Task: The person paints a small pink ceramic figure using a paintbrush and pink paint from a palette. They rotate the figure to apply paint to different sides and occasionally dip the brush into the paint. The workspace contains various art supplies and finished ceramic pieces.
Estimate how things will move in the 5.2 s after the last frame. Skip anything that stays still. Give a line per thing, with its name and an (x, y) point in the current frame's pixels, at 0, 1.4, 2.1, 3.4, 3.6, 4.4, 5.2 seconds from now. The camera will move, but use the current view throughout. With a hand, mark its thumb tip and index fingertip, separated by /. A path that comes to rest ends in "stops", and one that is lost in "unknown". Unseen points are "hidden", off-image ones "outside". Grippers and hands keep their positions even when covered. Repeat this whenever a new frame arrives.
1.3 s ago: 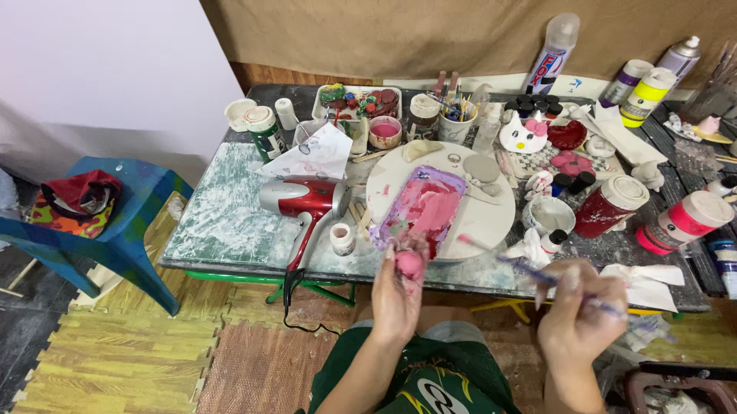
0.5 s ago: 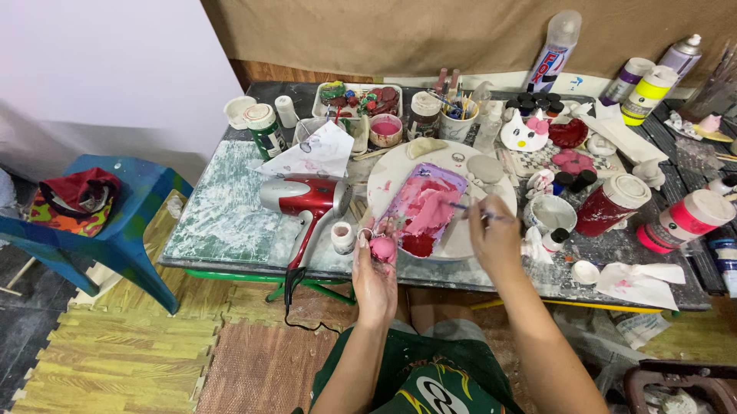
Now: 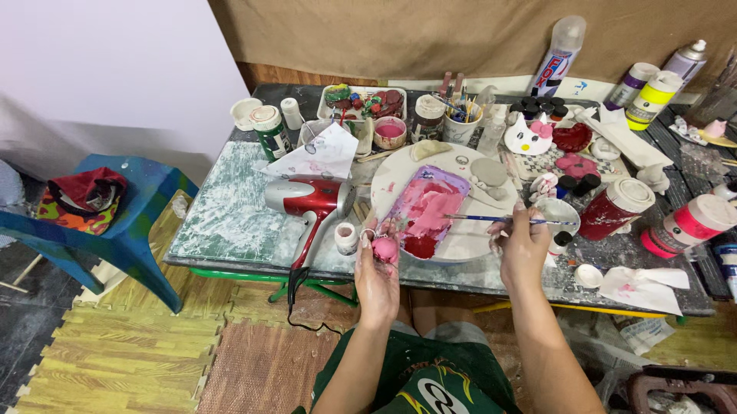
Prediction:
small pink ceramic figure: (385, 248) (414, 258) (412, 259) (419, 266) stops
blue-handled paintbrush: (507, 220) (508, 330) (522, 327) (523, 339) (520, 340) (528, 306) (520, 353)
left hand: (365, 240)/(375, 220) (401, 248)/(420, 227) (392, 249)/(410, 227) (400, 255)/(418, 235) stops
right hand: (523, 204)/(518, 217) (496, 314)/(507, 318) (514, 306)/(514, 311) (502, 314)/(511, 319) (502, 315)/(507, 319) (521, 294)/(524, 295) (503, 330)/(518, 336)

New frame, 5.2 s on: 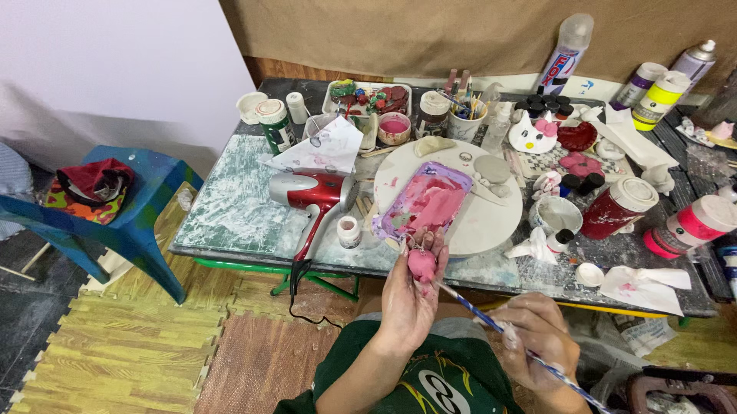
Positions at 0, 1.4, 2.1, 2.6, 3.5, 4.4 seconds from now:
blue-handled paintbrush: (521, 347) (538, 336) (560, 316) (548, 318) (542, 315) (544, 310)
right hand: (504, 325)/(519, 331) (520, 307)/(507, 304) (562, 304)/(561, 308) (550, 309)/(549, 311) (536, 303)/(542, 307) (542, 295)/(548, 301)

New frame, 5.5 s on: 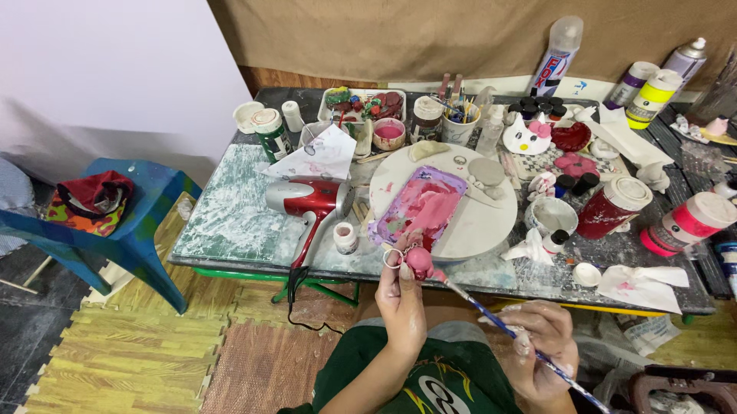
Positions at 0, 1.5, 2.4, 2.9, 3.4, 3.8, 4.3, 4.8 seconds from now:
small pink ceramic figure: (419, 262) (427, 265) (438, 273) (439, 275) (440, 275) (439, 276) (437, 276) (430, 272)
blue-handled paintbrush: (521, 342) (540, 336) (556, 317) (557, 321) (552, 316) (562, 313) (566, 308) (582, 296)
left hand: (404, 265)/(406, 238) (408, 261)/(417, 238) (423, 265)/(432, 247) (423, 266)/(432, 248) (424, 266)/(433, 249) (423, 264)/(435, 245) (419, 267)/(431, 246) (406, 261)/(432, 247)
right hand: (513, 330)/(510, 342) (530, 320)/(536, 322) (538, 309)/(548, 303) (533, 310)/(544, 306) (530, 305)/(537, 298) (540, 300)/(552, 299) (548, 294)/(562, 299) (588, 289)/(596, 292)

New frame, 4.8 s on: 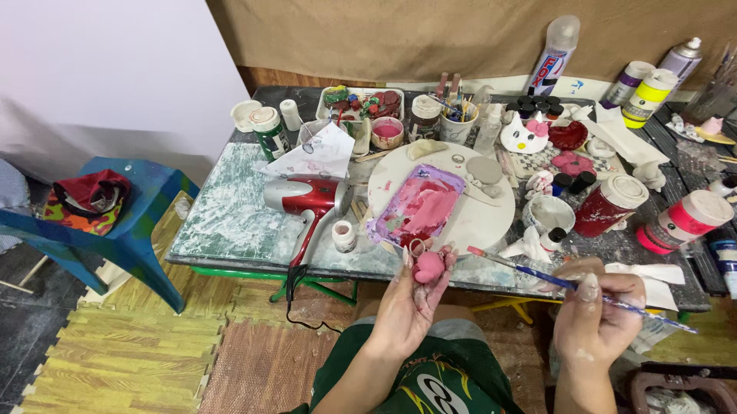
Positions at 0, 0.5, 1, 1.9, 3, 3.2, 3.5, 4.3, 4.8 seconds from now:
small pink ceramic figure: (428, 268) (423, 258) (422, 259) (425, 262) (419, 261) (421, 261) (427, 279) (416, 290) (430, 294)
blue-handled paintbrush: (579, 290) (528, 335) (514, 322) (529, 319) (544, 318) (548, 316) (539, 304) (493, 290) (484, 297)
left hand: (404, 257)/(430, 243) (401, 259)/(428, 244) (401, 262)/(427, 250) (403, 263)/(428, 249) (396, 261)/(415, 238) (398, 260)/(414, 238) (423, 282)/(405, 249) (428, 309)/(390, 283) (433, 312)/(400, 303)
right hand: (585, 283)/(592, 286) (518, 320)/(521, 324) (511, 310)/(516, 316) (528, 302)/(535, 315) (553, 313)/(554, 319) (560, 315)/(559, 319) (554, 314)/(541, 298) (460, 310)/(485, 304) (435, 319)/(471, 309)

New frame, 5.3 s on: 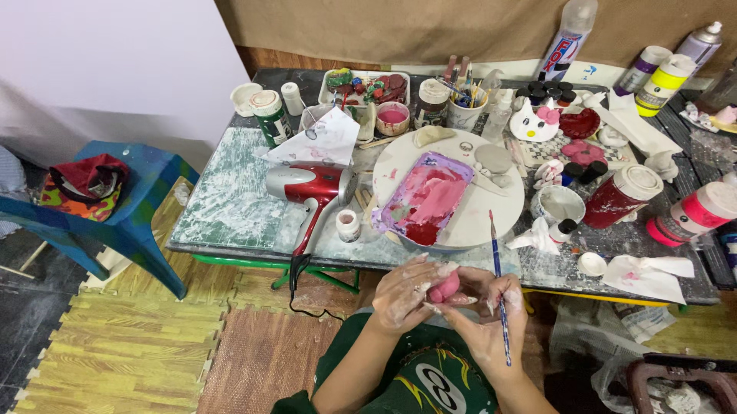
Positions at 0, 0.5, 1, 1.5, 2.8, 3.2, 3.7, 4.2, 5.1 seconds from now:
small pink ceramic figure: (443, 286) (455, 283) (401, 279) (411, 250) (420, 258) (416, 253) (429, 261) stops
blue-handled paintbrush: (500, 287) (503, 281) (494, 268) (492, 210) (496, 208) (524, 220) (571, 287) (559, 288) (569, 285)
left hand: (443, 300)/(429, 283) (445, 301)/(447, 272) (415, 288)/(393, 262) (418, 267)/(401, 235) (428, 272)/(411, 240) (424, 268)/(406, 237) (431, 278)/(420, 244) stops
right hand: (443, 308)/(484, 296) (456, 306)/(493, 293) (477, 276)/(480, 279) (477, 195)/(469, 197) (488, 185)/(476, 205) (546, 208)/(537, 218) (562, 270)/(551, 280) (536, 269)/(538, 280) (542, 264)/(541, 273)

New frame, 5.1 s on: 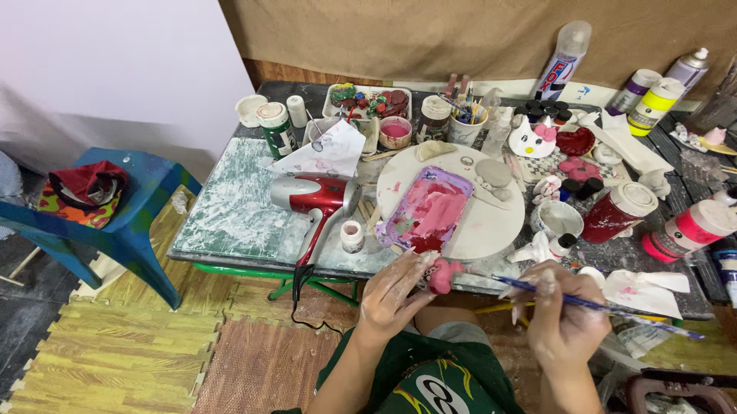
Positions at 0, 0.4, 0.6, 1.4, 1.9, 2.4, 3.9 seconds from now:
blue-handled paintbrush: (573, 301) (559, 278) (561, 276) (561, 299) (539, 343) (535, 342) (567, 325)
left hand: (433, 293)/(427, 260) (436, 295)/(420, 264) (432, 292)/(420, 261) (435, 292)/(419, 256) (432, 287)/(412, 249) (430, 286)/(411, 244) (435, 289)/(411, 239)
right hand: (547, 280)/(546, 289) (540, 262)/(535, 272) (540, 260)/(534, 270) (546, 280)/(546, 288) (513, 309)/(506, 310) (511, 314)/(517, 312) (547, 304)/(547, 307)

